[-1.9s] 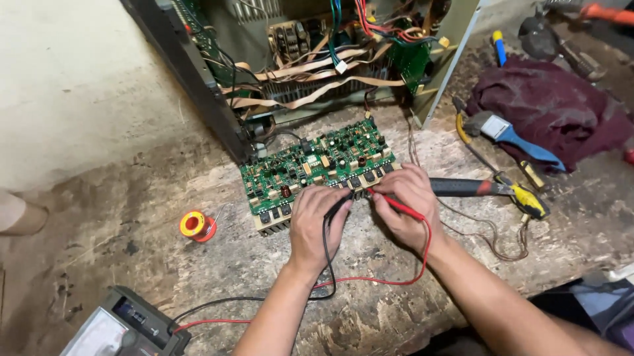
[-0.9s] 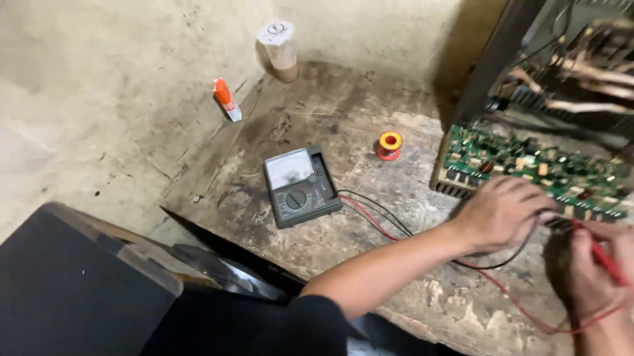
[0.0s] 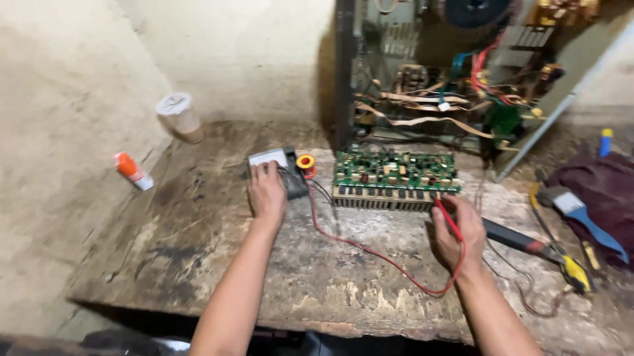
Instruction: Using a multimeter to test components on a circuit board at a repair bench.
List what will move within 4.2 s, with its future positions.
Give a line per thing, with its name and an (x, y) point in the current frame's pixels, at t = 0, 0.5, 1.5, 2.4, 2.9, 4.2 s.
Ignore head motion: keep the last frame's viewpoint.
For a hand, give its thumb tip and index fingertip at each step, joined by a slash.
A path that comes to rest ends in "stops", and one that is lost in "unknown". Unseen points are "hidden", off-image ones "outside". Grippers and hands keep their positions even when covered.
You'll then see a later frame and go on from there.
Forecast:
black test probe with lead: (322, 192) (386, 200) (399, 215) (402, 218) (398, 218) (387, 207)
left hand: (275, 173)/(276, 168) (399, 196)/(402, 186) (414, 209)/(417, 201) (414, 210)/(416, 200) (414, 211)/(416, 202) (400, 202)/(402, 198)

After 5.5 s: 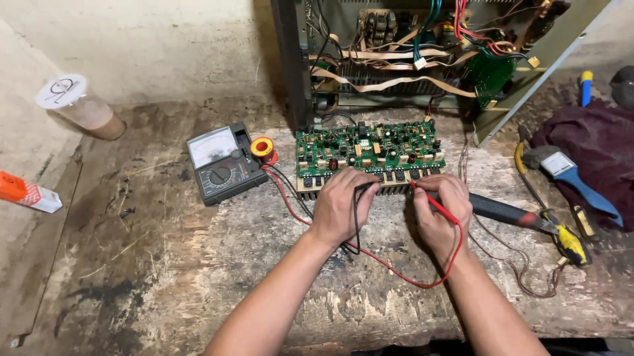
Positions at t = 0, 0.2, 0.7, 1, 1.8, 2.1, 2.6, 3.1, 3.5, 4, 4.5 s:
red test probe with lead: (438, 206) (437, 205) (438, 204) (436, 205) (453, 205) (453, 203) (455, 203) (458, 204) (462, 203) (460, 204) (455, 206)
black test probe with lead: (363, 189) (364, 189) (366, 188) (363, 189) (383, 199) (381, 197) (384, 199) (381, 197) (381, 195) (384, 197) (379, 200)
left hand: (377, 187)/(379, 183) (379, 189)/(380, 184) (376, 189)/(379, 183) (379, 188)/(381, 183) (399, 198)/(400, 187) stops
right hand: (421, 188)/(420, 192) (420, 188)/(420, 191) (420, 188)/(420, 189) (420, 187)/(420, 188) (434, 187)/(434, 189) (434, 187)/(434, 189) (437, 187)/(436, 189) (439, 188)/(437, 188) stops

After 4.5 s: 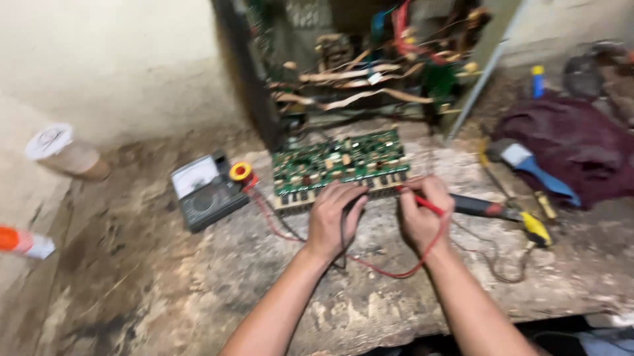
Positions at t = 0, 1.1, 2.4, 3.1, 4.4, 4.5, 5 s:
red test probe with lead: (423, 202) (437, 199) (439, 199) (437, 199) (449, 193) (450, 192) (442, 194)
black test probe with lead: (352, 204) (371, 195) (370, 194) (374, 193) (373, 192) (375, 192) (380, 196)
left hand: (367, 199)/(368, 189) (384, 194)/(385, 187) (384, 192)/(384, 188) (385, 191)/(385, 186) (384, 191)/(384, 186) (385, 191)/(385, 184) (392, 192)/(393, 183)
right hand: (410, 185)/(407, 190) (419, 184)/(417, 186) (420, 183)/(416, 184) (416, 183)/(412, 184) (433, 182)/(429, 182) (435, 182)/(432, 185) (427, 180)/(423, 179)

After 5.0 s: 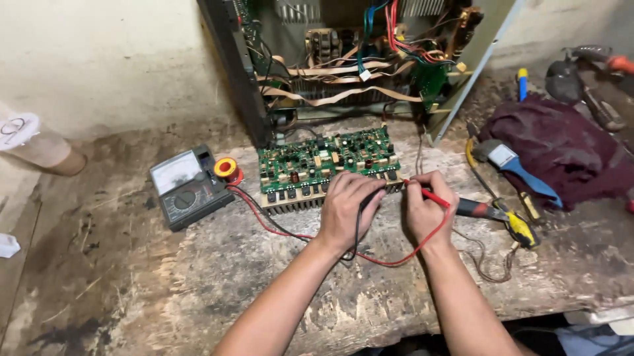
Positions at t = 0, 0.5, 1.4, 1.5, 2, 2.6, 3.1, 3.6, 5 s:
red test probe with lead: (431, 196) (428, 195) (433, 195) (434, 194) (436, 198) (438, 195) (438, 197) (437, 196) (368, 214)
black test probe with lead: (369, 197) (377, 196) (378, 198) (376, 198) (246, 218) (240, 206) (238, 205) (239, 202) (268, 212)
left hand: (382, 193)/(383, 184) (388, 194)/(389, 184) (390, 199)/(391, 185) (389, 202)/(390, 187) (262, 209)/(263, 204) (256, 204)/(259, 201) (257, 203)/(258, 200) (258, 202)/(260, 200) (286, 210)/(287, 205)
right hand: (416, 182)/(412, 180) (415, 182)/(412, 181) (421, 183)/(418, 185) (420, 183)/(418, 185) (422, 182)/(419, 186) (422, 182)/(420, 185) (422, 182)/(420, 184) (422, 182)/(420, 184) (348, 208)/(345, 202)

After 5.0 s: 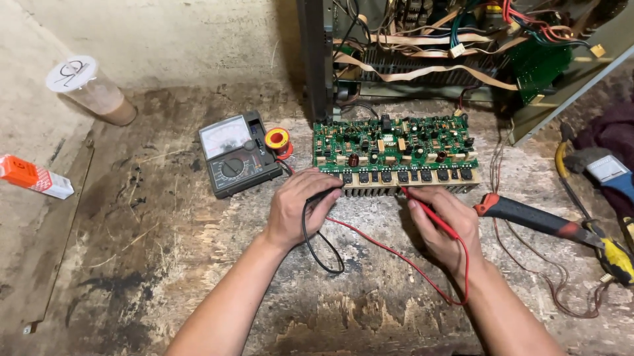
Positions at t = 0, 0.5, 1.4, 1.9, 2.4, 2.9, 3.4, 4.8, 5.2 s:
black test probe with lead: (319, 196) (322, 192) (326, 192) (324, 189) (331, 194) (335, 196) (323, 189) (334, 195) (336, 195)
left hand: (339, 196)/(340, 190) (340, 192)/(341, 187) (344, 193)/(344, 188) (342, 192)/(343, 187) (349, 194)/(351, 187) (353, 194)/(355, 187) (340, 191)/(342, 186) (350, 193)/(353, 185) (354, 193)/(356, 186)

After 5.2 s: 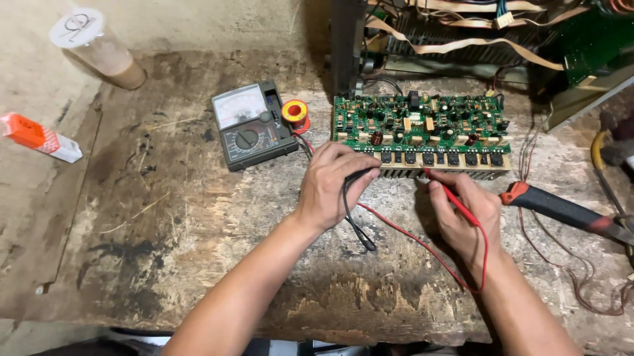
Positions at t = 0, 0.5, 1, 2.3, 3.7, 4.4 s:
red test probe with lead: (457, 202) (456, 207) (454, 204) (455, 204) (480, 217) (465, 205)
black test probe with lead: (357, 175) (360, 179) (360, 179) (359, 180) (378, 233) (435, 273)
cutter tool with black and orange handle: (563, 209) (563, 209) (563, 209) (563, 209) (563, 209) outside
left hand: (377, 174)/(378, 167) (379, 178)/(381, 170) (378, 178)/(380, 168) (378, 175)/(380, 168) (387, 234)/(389, 222) (352, 162)/(339, 124)
right hand: (436, 186)/(432, 180) (438, 187)/(433, 179) (434, 190)/(428, 180) (435, 183)/(430, 176) (468, 215)/(461, 199) outside

